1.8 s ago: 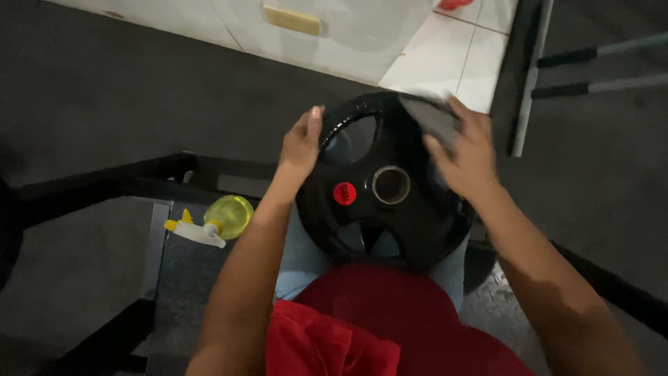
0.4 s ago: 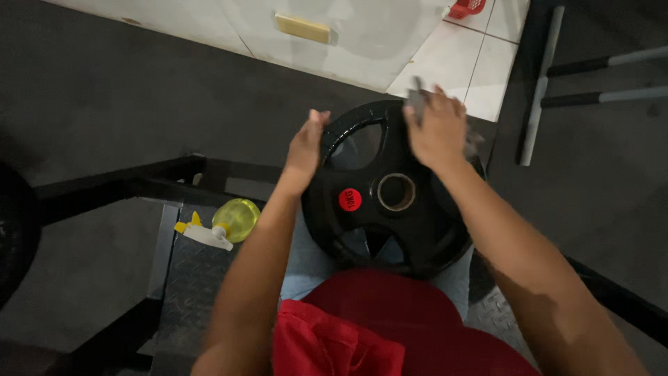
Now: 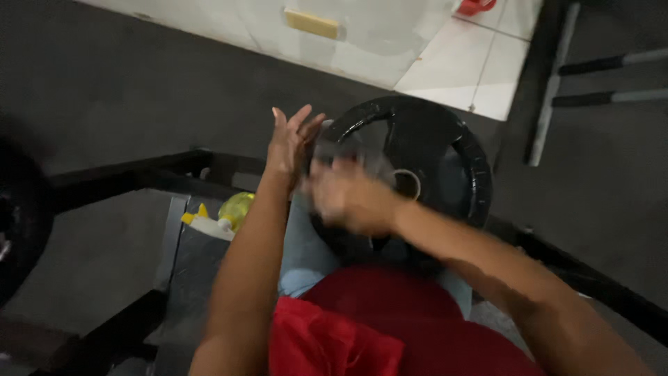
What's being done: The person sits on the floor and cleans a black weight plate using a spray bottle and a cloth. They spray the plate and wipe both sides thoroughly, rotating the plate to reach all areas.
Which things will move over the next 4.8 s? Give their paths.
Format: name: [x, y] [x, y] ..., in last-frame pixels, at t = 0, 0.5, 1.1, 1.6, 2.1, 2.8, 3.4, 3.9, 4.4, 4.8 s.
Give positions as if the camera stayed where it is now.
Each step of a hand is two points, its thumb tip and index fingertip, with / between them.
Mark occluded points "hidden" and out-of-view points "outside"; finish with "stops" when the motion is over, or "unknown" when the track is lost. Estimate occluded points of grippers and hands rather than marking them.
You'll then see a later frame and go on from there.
gray patchwork cleaning cloth: [350, 172] [449, 242] [369, 118] [479, 137] [478, 148] [340, 126] [420, 184] [346, 135] [384, 224] [474, 172]
left hand: [277, 116]/[312, 111] [290, 118]/[321, 116] [298, 118]/[321, 121] [303, 119]/[329, 118] [299, 118]/[327, 118] [284, 126]/[310, 115] [280, 127]/[308, 121] [270, 127]/[306, 118] [317, 120]/[326, 121] [355, 156]/[335, 131]
right hand: [325, 222]/[315, 207] [454, 275]/[441, 261] [335, 152]/[339, 137] [466, 152]/[485, 145] [467, 150]/[488, 139] [345, 160]/[348, 156] [418, 213]/[415, 205] [319, 181]/[328, 159] [404, 230]/[396, 222] [500, 142]/[504, 152]

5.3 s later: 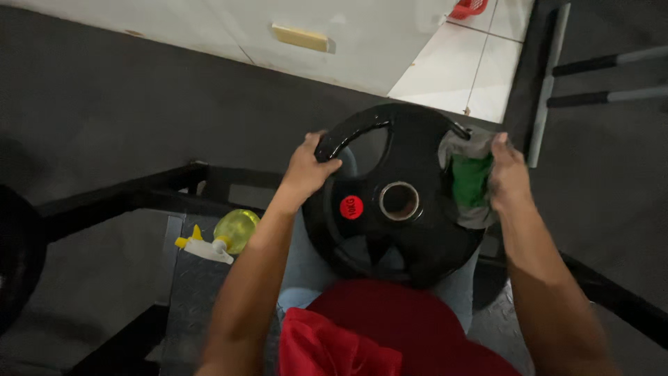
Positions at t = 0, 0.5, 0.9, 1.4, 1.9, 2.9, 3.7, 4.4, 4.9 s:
black 10 kg weight plate: [397, 197] [399, 187] stops
gray patchwork cleaning cloth: [469, 178] [468, 161] [402, 138] [352, 252] [355, 186] [478, 231] [457, 136] [471, 166] [448, 245]
left hand: [342, 166]/[328, 138] [349, 149]/[336, 126] [313, 105]/[331, 113] [312, 106]/[340, 125] [290, 162]/[319, 128] [316, 106]/[326, 118] [314, 98]/[330, 117] [312, 98]/[332, 118] [309, 106]/[338, 123]
right hand: [498, 137]/[499, 153] [497, 112]/[501, 127] [397, 172]/[386, 147] [361, 290]/[341, 279] [330, 222]/[330, 204] [474, 267]/[479, 251] [447, 152]/[456, 137] [458, 194]/[463, 176] [435, 293]/[421, 271]

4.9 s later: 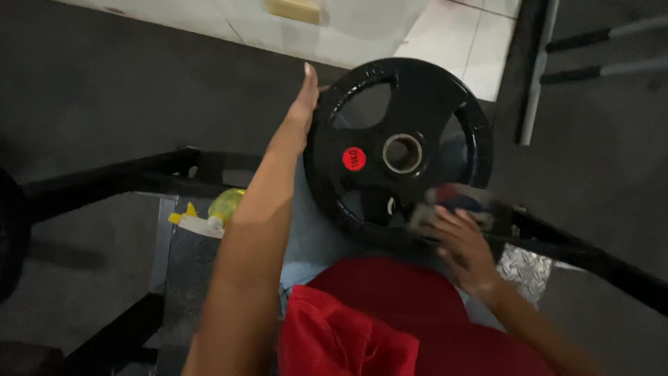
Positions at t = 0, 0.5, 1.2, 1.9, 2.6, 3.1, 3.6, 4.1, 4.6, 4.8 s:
gray patchwork cleaning cloth: [449, 212] [385, 225] [478, 132] [330, 138] [410, 82] [490, 125] [428, 87] [445, 101] [374, 87] [331, 128]
left hand: [306, 70]/[335, 92] [317, 72]/[328, 91] [312, 63]/[333, 92] [248, 76]/[299, 76] [334, 90]/[329, 99] [333, 108]/[330, 99] [325, 109]/[321, 80] [298, 82]/[316, 99] [274, 85]/[318, 93] [259, 93]/[305, 93]
right hand: [437, 260]/[422, 239] [403, 258]/[393, 251] [492, 121]/[492, 117] [293, 194]/[303, 190] [357, 101]/[357, 75] [492, 126]/[496, 144] [402, 97]/[402, 69] [466, 101]/[476, 104] [345, 117]/[351, 79] [315, 176]/[302, 153]

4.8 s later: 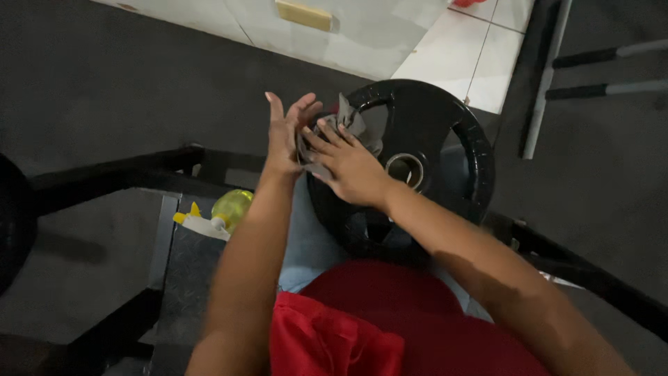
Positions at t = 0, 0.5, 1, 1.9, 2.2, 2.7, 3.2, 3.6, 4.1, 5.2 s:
gray patchwork cleaning cloth: [337, 136] [376, 223] [396, 131] [430, 104] [437, 206] [503, 167] [399, 88] [454, 88] [497, 212] [347, 187]
left hand: [268, 98]/[313, 100] [337, 88]/[349, 111] [338, 109]/[336, 76] [346, 92]/[332, 105] [346, 91]/[333, 107] [345, 100]/[330, 101] [339, 115]/[335, 90] [334, 114]/[339, 83] [348, 89]/[343, 98] [335, 91]/[337, 95]
right hand: [320, 183]/[308, 159] [399, 221]/[394, 218] [370, 177]/[384, 170] [402, 119]/[409, 88] [425, 240]/[432, 211] [517, 162]/[517, 180] [354, 99]/[367, 101] [441, 99]/[455, 110] [486, 256]/[495, 219] [345, 209]/[340, 170]

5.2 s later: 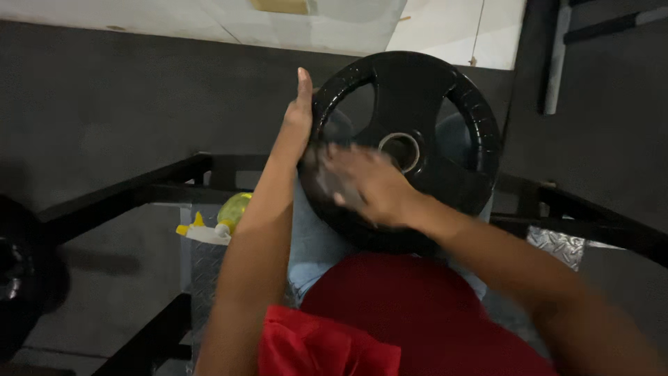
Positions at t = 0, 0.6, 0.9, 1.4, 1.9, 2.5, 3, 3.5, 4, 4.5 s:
gray patchwork cleaning cloth: [336, 178] [445, 55] [413, 62] [351, 178] [360, 78] [486, 112] [363, 161] [493, 31] [360, 67] [380, 36]
left hand: [301, 81]/[314, 82] [303, 76]/[319, 86] [304, 74]/[312, 86] [295, 77]/[311, 82] [305, 90]/[302, 75] [293, 79]/[320, 92] [293, 78]/[307, 80] [253, 83]/[310, 88] [236, 102]/[277, 90] [295, 78]/[301, 84]
right hand: [337, 201]/[327, 162] [449, 51]/[457, 62] [369, 71]/[385, 51] [343, 226]/[334, 197] [328, 104]/[340, 93] [479, 100]/[509, 106] [369, 212]/[349, 184] [481, 74]/[491, 80] [329, 83]/[347, 74] [376, 48]/[396, 62]

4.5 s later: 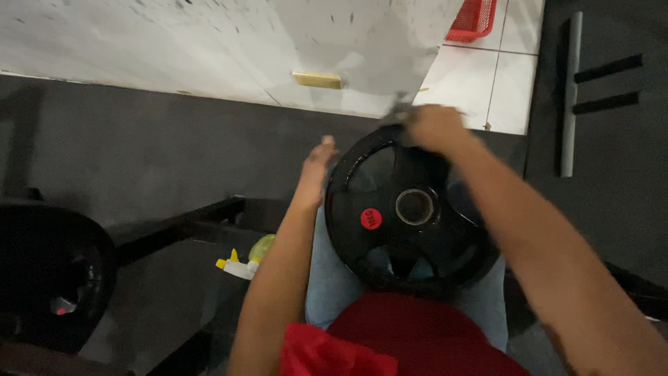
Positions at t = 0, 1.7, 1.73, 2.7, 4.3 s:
black 10 kg weight plate: [414, 207] [424, 176] [425, 165] [446, 204] [428, 220]
gray patchwork cleaning cloth: [402, 112] [567, 120] [576, 109] [615, 179] [560, 197]
left hand: [330, 143]/[334, 146] [351, 165]/[337, 155] [351, 159]/[337, 146] [369, 183]/[363, 202] [380, 201]/[366, 224]
right hand: [398, 121]/[415, 132] [574, 162]/[555, 147] [574, 155]/[543, 136] [651, 232]/[632, 212] [541, 227]/[589, 226]

